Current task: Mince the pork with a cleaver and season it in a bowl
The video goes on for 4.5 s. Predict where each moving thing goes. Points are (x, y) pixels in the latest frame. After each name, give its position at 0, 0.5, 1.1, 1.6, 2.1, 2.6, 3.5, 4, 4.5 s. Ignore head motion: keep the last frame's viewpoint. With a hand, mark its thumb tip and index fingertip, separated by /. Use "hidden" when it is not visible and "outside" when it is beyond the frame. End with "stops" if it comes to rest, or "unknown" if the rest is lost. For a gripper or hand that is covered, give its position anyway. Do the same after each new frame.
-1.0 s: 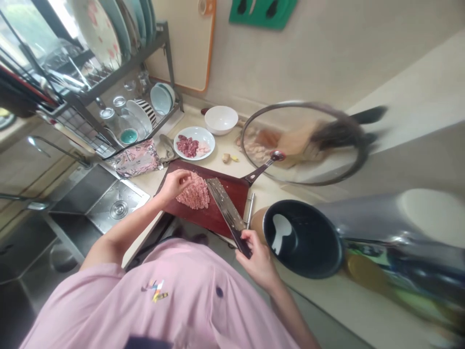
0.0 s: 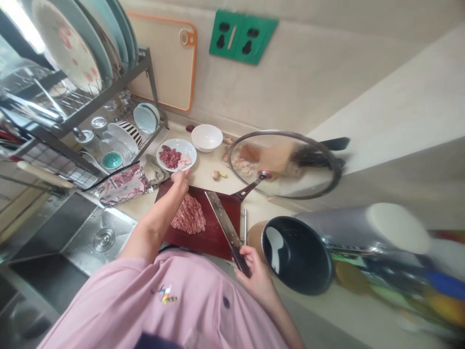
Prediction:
steel cleaver with black handle: (225, 224) (233, 229) (237, 228) (242, 229) (243, 228) (219, 244) (193, 248) (225, 197) (229, 186)
white bowl: (207, 138) (207, 137) (212, 146) (210, 159) (208, 162) (205, 167) stops
minced pork: (188, 214) (188, 214) (188, 214) (188, 214) (188, 214) (188, 214) (180, 212) (219, 166) (212, 161)
right hand: (237, 268)/(240, 254) (243, 275)/(246, 259) (247, 274)/(250, 257) (256, 281)/(257, 257) (251, 266)/(252, 265) (226, 272)/(226, 276) (200, 265)/(202, 270) (229, 212)/(231, 215) (220, 187)/(227, 191)

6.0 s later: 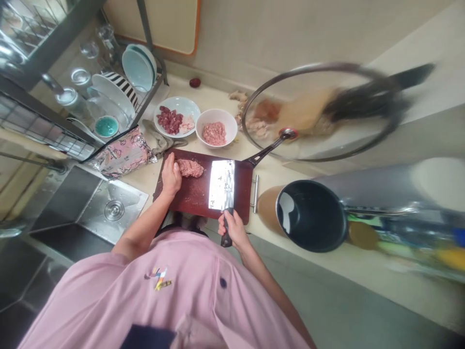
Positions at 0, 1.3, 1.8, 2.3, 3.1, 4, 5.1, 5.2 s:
steel cleaver with black handle: (222, 190) (241, 141) (243, 188) (235, 191) (199, 196) (195, 201) (184, 181) (183, 185)
left hand: (176, 164)/(175, 154) (229, 118)/(231, 115) (202, 100)/(209, 115) (149, 160)/(162, 167) (118, 188)/(135, 192) (118, 201)/(125, 206) (103, 205)/(120, 209) (103, 205)/(120, 209)
right hand: (225, 210)/(225, 213) (238, 163)/(242, 169) (248, 210)/(246, 217) (235, 210)/(238, 217) (205, 218)/(209, 224) (197, 222)/(203, 227) (197, 196)/(203, 199) (196, 200)/(202, 203)

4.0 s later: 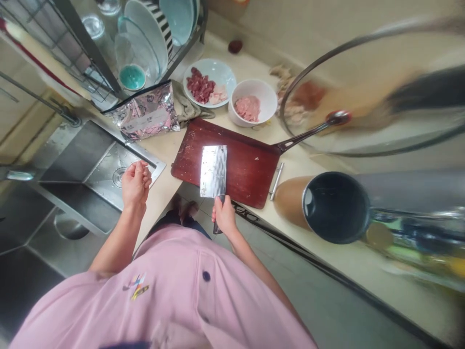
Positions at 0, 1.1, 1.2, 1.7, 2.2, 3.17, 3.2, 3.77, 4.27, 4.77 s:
steel cleaver with black handle: (214, 176) (205, 154) (203, 158) (201, 165) (252, 150) (290, 142) (290, 142) (297, 156) (310, 144) (279, 104)
left hand: (141, 157)/(146, 166) (122, 160)/(139, 169) (122, 160)/(139, 169) (170, 175)/(173, 174) (257, 185)/(251, 175) (295, 117)/(279, 116) (296, 115)/(278, 114) (293, 55)/(290, 51) (268, 82)/(268, 81) (330, 124)/(356, 93)
right hand: (214, 196)/(218, 203) (217, 171)/(222, 176) (215, 175)/(220, 179) (214, 186)/(216, 194) (265, 180)/(262, 189) (306, 171)/(297, 183) (307, 172)/(298, 183) (313, 183)/(305, 196) (321, 184)/(317, 176) (310, 152)/(300, 150)

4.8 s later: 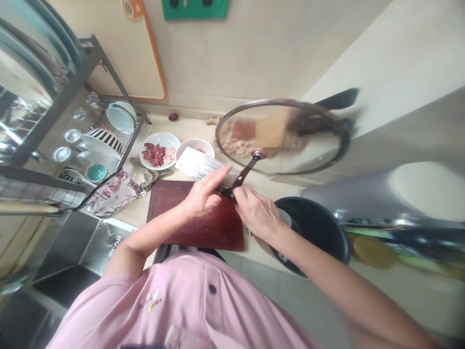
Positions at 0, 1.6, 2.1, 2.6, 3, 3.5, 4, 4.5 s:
steel cleaver with black handle: (203, 169) (237, 203) (238, 205) (233, 206) (215, 211) (189, 214) (179, 223) (176, 229)
right hand: (241, 200)/(235, 198) (272, 243)/(264, 236) (274, 246)/(263, 238) (269, 246)/(258, 238) (247, 243)/(234, 229) (215, 237)/(210, 226) (215, 236)/(212, 224) (231, 216)/(242, 213)

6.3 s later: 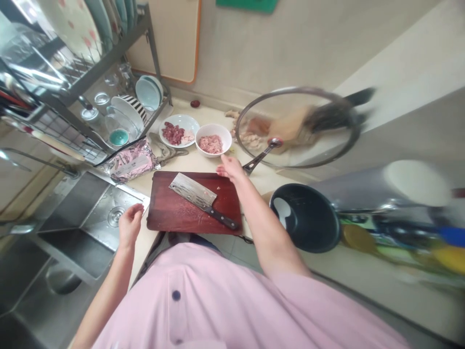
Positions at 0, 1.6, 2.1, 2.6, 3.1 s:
white bowl: (214, 140) (144, 178) (162, 178) (207, 188) (289, 258)
minced pork: (211, 144) (138, 188) (161, 182) (207, 190) (281, 255)
right hand: (223, 155)/(222, 160) (174, 192)/(178, 197) (177, 190)/(174, 187) (218, 202)/(212, 200) (287, 280)/(277, 268)

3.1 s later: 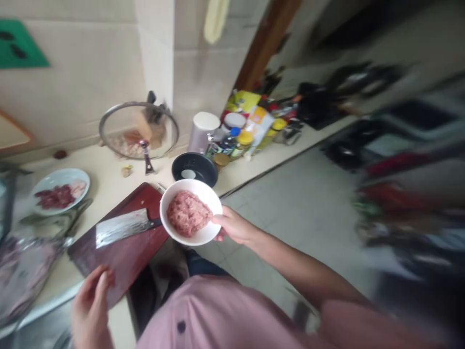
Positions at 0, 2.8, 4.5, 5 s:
white bowl: (191, 211) (174, 157) hidden hidden
minced pork: (189, 213) (177, 159) hidden hidden
yellow and white starch pouch: (257, 128) (269, 125) hidden hidden
left hand: (114, 273)/(112, 268) (222, 216)/(215, 215) unknown
right hand: (209, 221)/(203, 221) (279, 111)/(277, 111) unknown

